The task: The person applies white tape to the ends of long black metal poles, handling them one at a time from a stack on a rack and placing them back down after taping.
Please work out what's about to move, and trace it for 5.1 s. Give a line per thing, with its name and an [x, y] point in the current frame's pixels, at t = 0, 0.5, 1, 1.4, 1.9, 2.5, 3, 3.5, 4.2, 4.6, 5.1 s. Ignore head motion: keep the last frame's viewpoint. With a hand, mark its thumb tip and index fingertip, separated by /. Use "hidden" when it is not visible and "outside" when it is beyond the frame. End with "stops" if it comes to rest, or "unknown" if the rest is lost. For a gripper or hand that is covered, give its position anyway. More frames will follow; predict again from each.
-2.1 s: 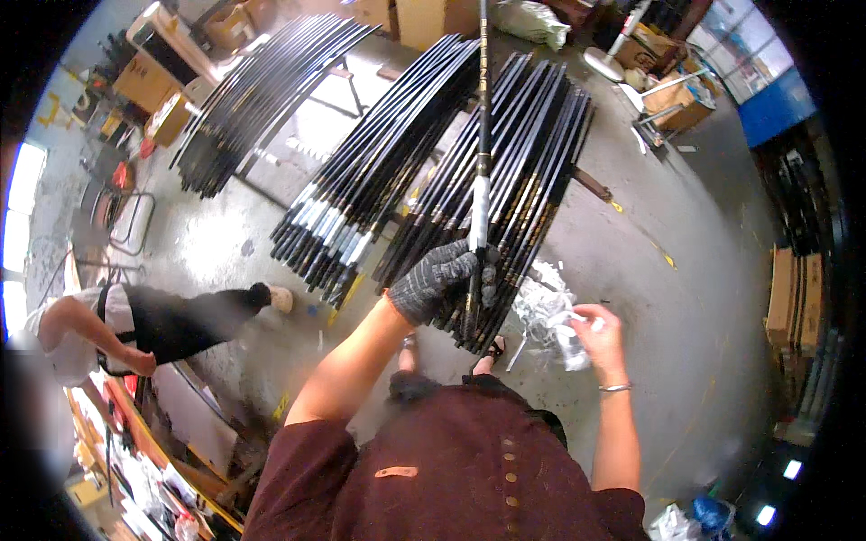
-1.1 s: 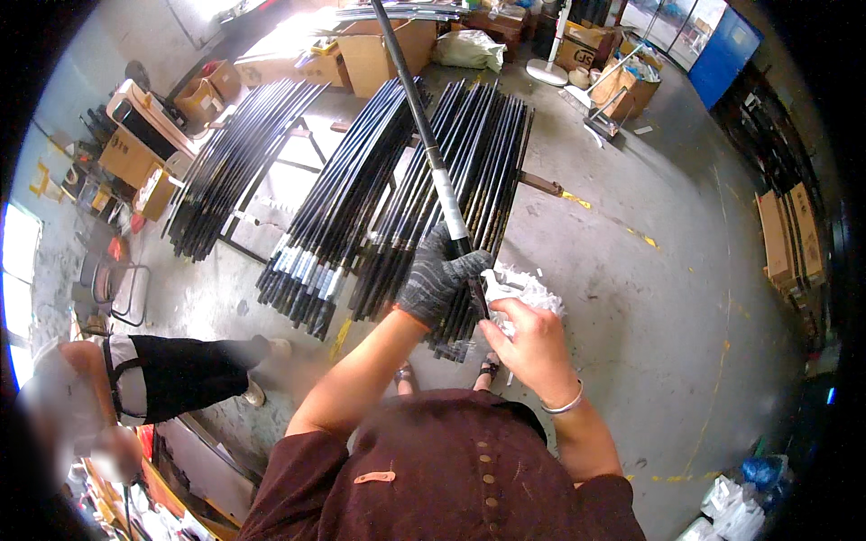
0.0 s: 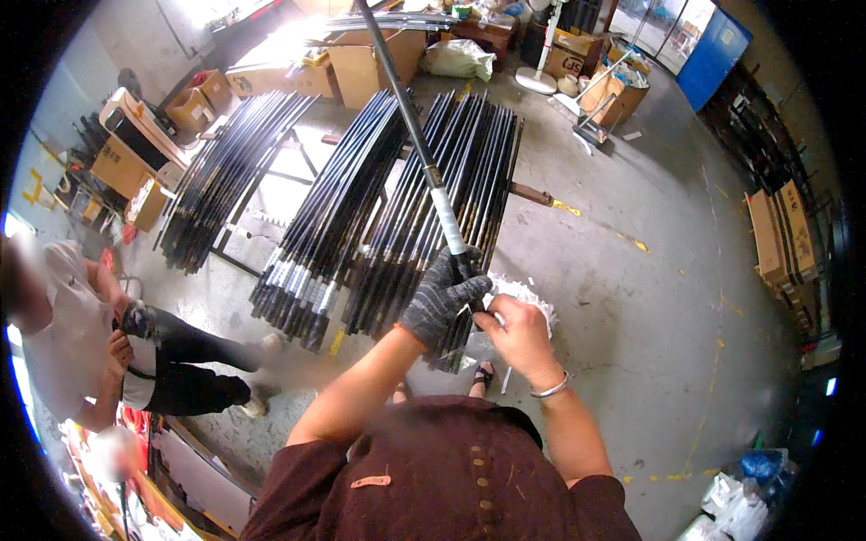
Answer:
long black pole: [432, 173] [448, 173] [440, 172] [415, 193] [414, 196] [472, 188] [468, 181] [485, 168] [483, 195] [460, 191] [428, 201]
bunch of white tape strips: [498, 325] [494, 319] [491, 324] [496, 325] [496, 324] [517, 339] [571, 351] [574, 330] [504, 356] [510, 329] [594, 335]
left hand: [485, 284]/[477, 254] [477, 298]/[476, 269] [470, 306]/[471, 283] [464, 315]/[473, 289] [464, 323]/[473, 279] [463, 330]/[469, 284] [458, 319]/[463, 277] [453, 308]/[444, 252] [473, 313]/[468, 276] [438, 298]/[465, 289] [430, 298]/[444, 278]
right hand: [481, 316]/[495, 317] [480, 309]/[494, 317] [488, 303]/[499, 314] [496, 295]/[503, 304] [494, 295]/[502, 306] [520, 303]/[524, 307] [587, 316]/[587, 324] [594, 294]/[600, 304] [465, 304]/[470, 306] [502, 281]/[509, 283] [605, 304]/[610, 304]

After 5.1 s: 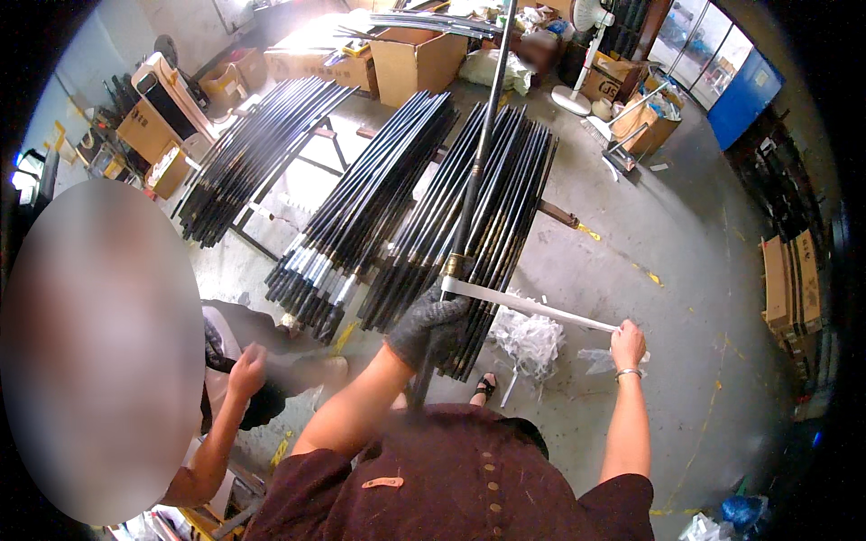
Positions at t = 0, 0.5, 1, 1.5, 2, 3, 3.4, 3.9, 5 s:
long black pole: [468, 210] [421, 207] [445, 207] [418, 232] hidden hidden hidden hidden hidden
long black pole: hidden hidden hidden hidden [380, 238] [466, 177] [514, 171] [523, 181] [501, 189]
bunch of white tape strips: [604, 360] [622, 390] [589, 483] [607, 481] [595, 462] [543, 376] [493, 380] [491, 383] [515, 362]
left hand: [460, 305]/[473, 287] [429, 283]/[423, 252] [431, 278]/[425, 253] [419, 292]/[413, 274] [337, 325]/[331, 315] [456, 285]/[472, 262] [505, 281]/[521, 261] [505, 291]/[537, 271] [515, 316]/[521, 288]
right hand: [618, 331]/[622, 331] [639, 400]/[643, 401] [601, 472]/[603, 476] [621, 469]/[622, 470] [619, 462]/[620, 463] [552, 352]/[547, 349] [503, 343]/[493, 335] [496, 349]/[489, 346] [507, 334]/[512, 336]

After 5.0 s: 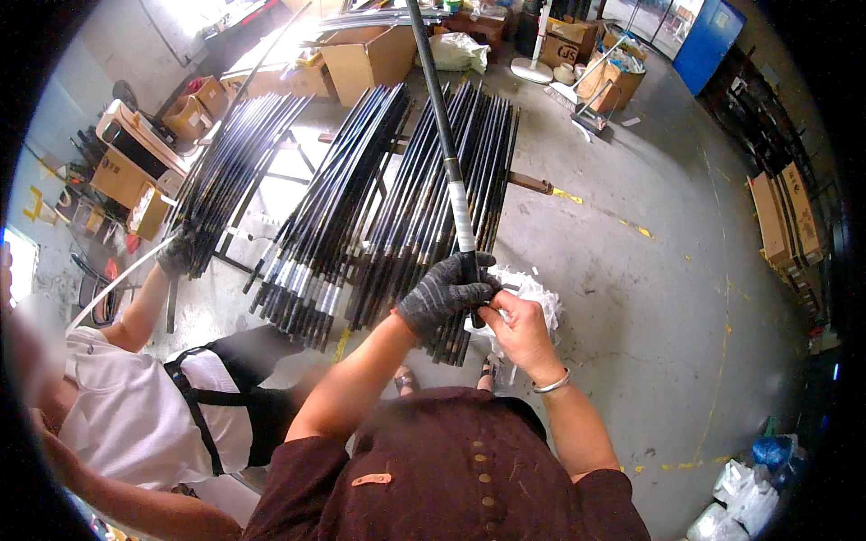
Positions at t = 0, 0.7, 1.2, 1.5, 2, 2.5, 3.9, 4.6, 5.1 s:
long black pole: [452, 165] [437, 177] [442, 182] [473, 187] [528, 192] [511, 193] [491, 175] [451, 174] [472, 172]
bunch of white tape strips: [498, 338] [504, 333] [505, 323] [505, 323] [521, 321] [530, 324] [505, 322] [495, 298] [496, 296]
left hand: [488, 290]/[492, 262] [472, 302]/[471, 287] [472, 311]/[474, 300] [474, 321]/[477, 304] [486, 331]/[496, 307] [494, 337]/[497, 321] [464, 300]/[478, 291] [461, 293]/[465, 267] [479, 291]/[479, 264]
right hand: [485, 311]/[491, 312] [493, 310]/[505, 315] [508, 307]/[518, 312] [506, 309]/[514, 313] [527, 303]/[534, 305] [543, 304]/[548, 303] [481, 286]/[480, 281] [482, 279]/[482, 269] [484, 285]/[488, 283]

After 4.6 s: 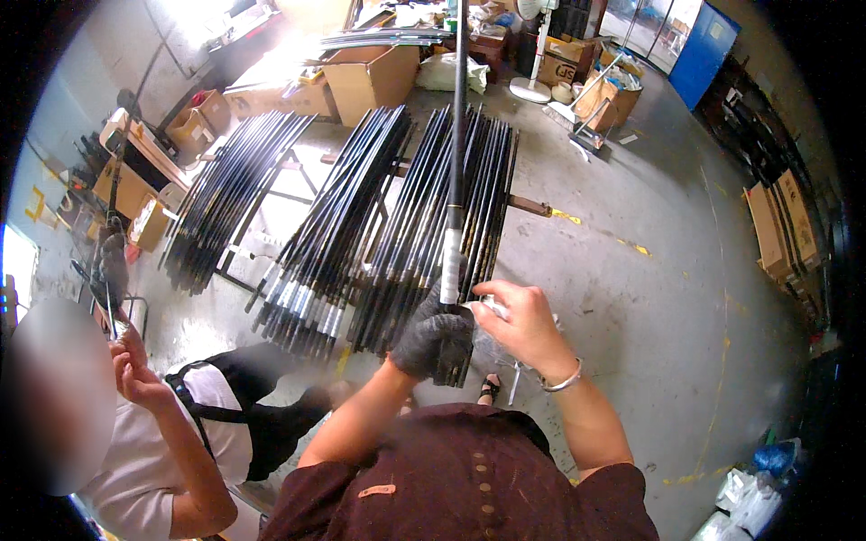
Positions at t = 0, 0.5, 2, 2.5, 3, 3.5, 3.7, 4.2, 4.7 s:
long black pole: [456, 203] [477, 202] [482, 223] [492, 220] [420, 218] [405, 227] [391, 243] hidden hidden
bunch of white tape strips: [498, 325] [500, 323] [586, 366] [612, 391] [618, 396] [616, 448] [623, 441] [620, 436] [622, 421]
left hand: [464, 320]/[469, 294] [483, 318]/[483, 291] [462, 320]/[470, 294] [474, 322]/[465, 280] [425, 297]/[414, 278] [386, 299]/[389, 279] [394, 310]/[386, 294] [334, 362]/[330, 353] [339, 356]/[326, 345]
right hand: [485, 307]/[486, 297] [488, 313]/[491, 311] [599, 338]/[606, 340] [625, 361]/[631, 362] [635, 384]/[641, 384] [633, 428]/[638, 429] [638, 424]/[641, 424] [636, 420]/[639, 417] [637, 400]/[635, 401]

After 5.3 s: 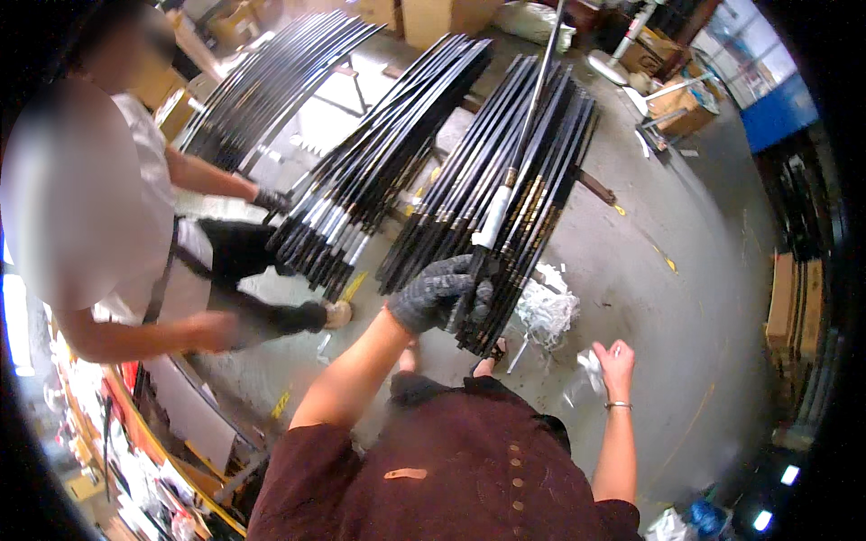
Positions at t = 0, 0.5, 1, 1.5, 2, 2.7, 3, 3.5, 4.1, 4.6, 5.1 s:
long black pole: [513, 169] [612, 170] [605, 157] [602, 152] [590, 151] [571, 158] [584, 166] [557, 159] [570, 205] [541, 216] [548, 238]
bunch of white tape strips: [590, 371] [580, 377] [584, 385] [581, 384] [586, 377] [581, 362] [583, 358] [569, 349] [556, 350] [567, 343] [579, 358]
left hand: [471, 279]/[490, 266] [600, 305]/[611, 287] [614, 323]/[621, 292] [618, 326]/[625, 292] [616, 322]/[623, 289] [601, 316]/[607, 283] [598, 331]/[606, 305] [571, 317]/[572, 300] [563, 358]/[563, 343] [556, 378]/[570, 355] [560, 400]/[587, 351]
right hand: [599, 347]/[608, 359] [578, 372]/[585, 361] [599, 363]/[604, 356] [599, 360]/[601, 355] [599, 364]/[607, 362] [587, 343]/[600, 342] [588, 336]/[594, 334] [580, 329]/[584, 335] [569, 326]/[575, 331] [583, 324]/[589, 328] [600, 336]/[603, 340]

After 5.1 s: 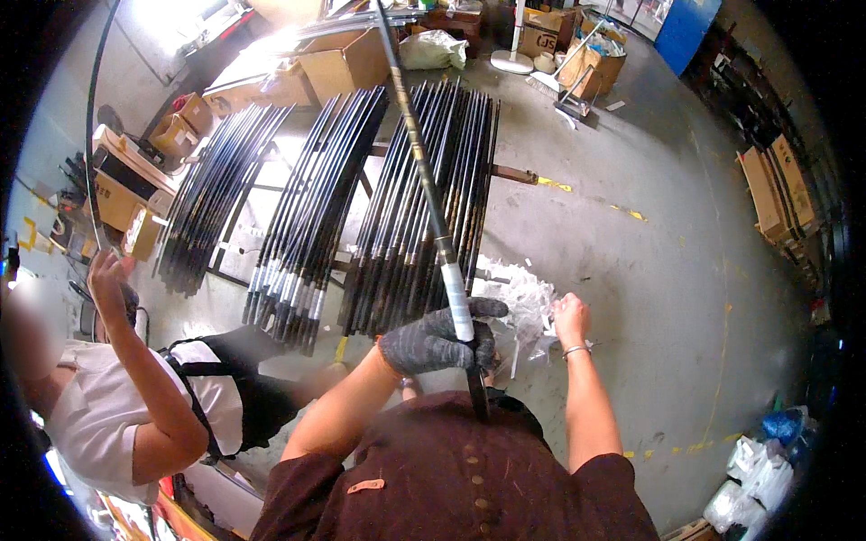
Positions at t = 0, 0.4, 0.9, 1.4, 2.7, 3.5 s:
long black pole: [440, 230] [461, 198] [457, 180] [511, 172] [422, 185] [377, 204]
bunch of white tape strips: [547, 333] [562, 335] [589, 331] [504, 295] [592, 333] [602, 325]
left hand: [472, 358]/[501, 310] [469, 331]/[488, 273] [456, 296]/[467, 253] [490, 298]/[479, 246] [429, 245]/[434, 260] [372, 265]/[364, 250]
right hand: [558, 304]/[564, 306] [583, 300]/[588, 303] [594, 303]/[599, 306] [484, 284]/[491, 279] [615, 312]/[620, 316] [607, 297]/[609, 300]

